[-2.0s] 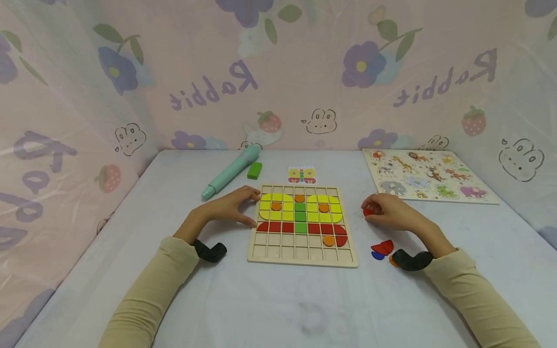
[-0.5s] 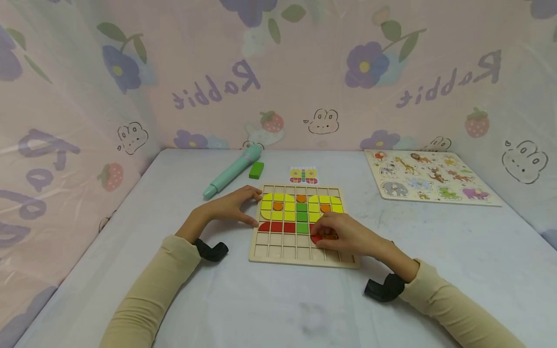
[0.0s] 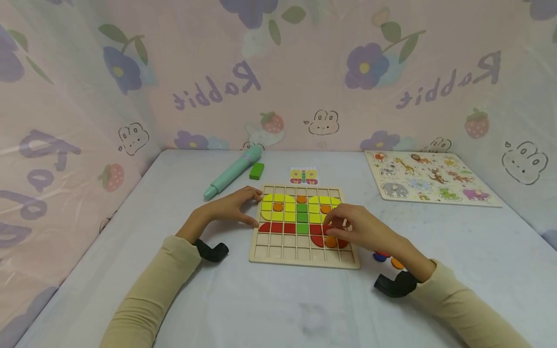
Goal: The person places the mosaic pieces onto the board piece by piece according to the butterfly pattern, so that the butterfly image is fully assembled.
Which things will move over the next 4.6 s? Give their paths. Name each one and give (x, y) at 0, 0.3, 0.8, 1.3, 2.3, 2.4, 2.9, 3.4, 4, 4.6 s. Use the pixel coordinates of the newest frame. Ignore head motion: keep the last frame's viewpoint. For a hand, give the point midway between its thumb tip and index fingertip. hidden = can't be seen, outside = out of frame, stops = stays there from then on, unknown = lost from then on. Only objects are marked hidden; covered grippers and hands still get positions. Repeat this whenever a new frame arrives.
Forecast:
blue semicircle mosaic piece: (379, 257) (379, 257) (379, 257) (378, 257) (318, 237) (309, 237) (301, 238) stops
right hand: (330, 233) (367, 237) (383, 260) (382, 261) (322, 243) (315, 242) (304, 245) (305, 240) (320, 224) (393, 244)

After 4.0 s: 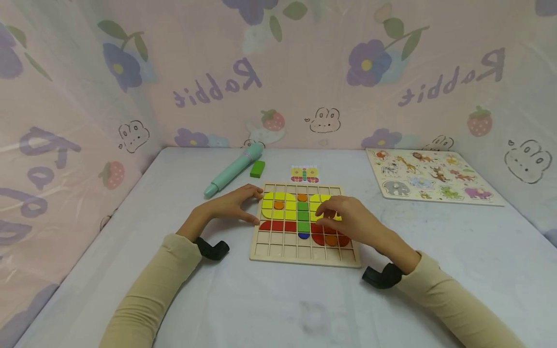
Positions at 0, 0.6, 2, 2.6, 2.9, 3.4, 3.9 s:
red quarter-circle mosaic piece: (391, 246) (391, 246) (379, 236) (380, 238) (378, 236) (334, 229) (296, 233)
orange round mosaic piece: (399, 262) (399, 262) (392, 241) stops
right hand: (320, 223) (394, 243) (387, 242) (383, 243) (378, 242) (333, 233) (295, 237)

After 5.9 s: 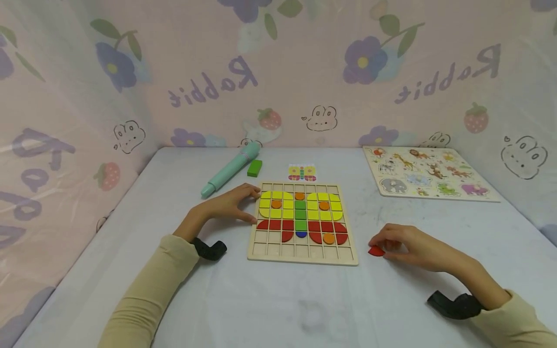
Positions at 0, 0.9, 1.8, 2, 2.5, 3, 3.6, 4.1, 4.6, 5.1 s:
red quarter-circle mosaic piece: (376, 251) (324, 227) (269, 233) (279, 231) (349, 233) (365, 242) stops
orange round mosaic piece: (389, 242) (389, 242) (389, 242) (389, 242) (389, 242) (389, 242) (366, 229) (278, 229) (274, 236) (274, 237)
right hand: (381, 254) (321, 233) (272, 236) (281, 234) (354, 236) (374, 245) (365, 234) (275, 236) (272, 240) (328, 222)

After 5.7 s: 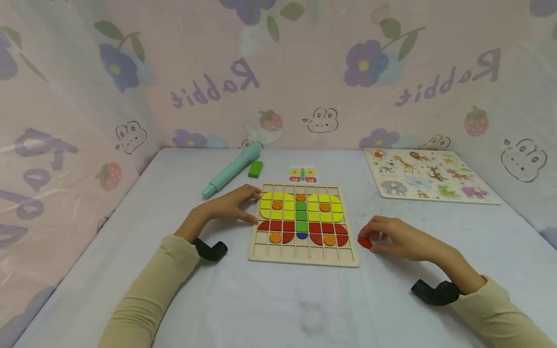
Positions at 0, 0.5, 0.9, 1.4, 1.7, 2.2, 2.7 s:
red quarter-circle mosaic piece: (365, 243) (332, 226) (276, 228) (260, 234) stops
right hand: (370, 248) (334, 229) (275, 232) (259, 237) (260, 239) (261, 237) (263, 233)

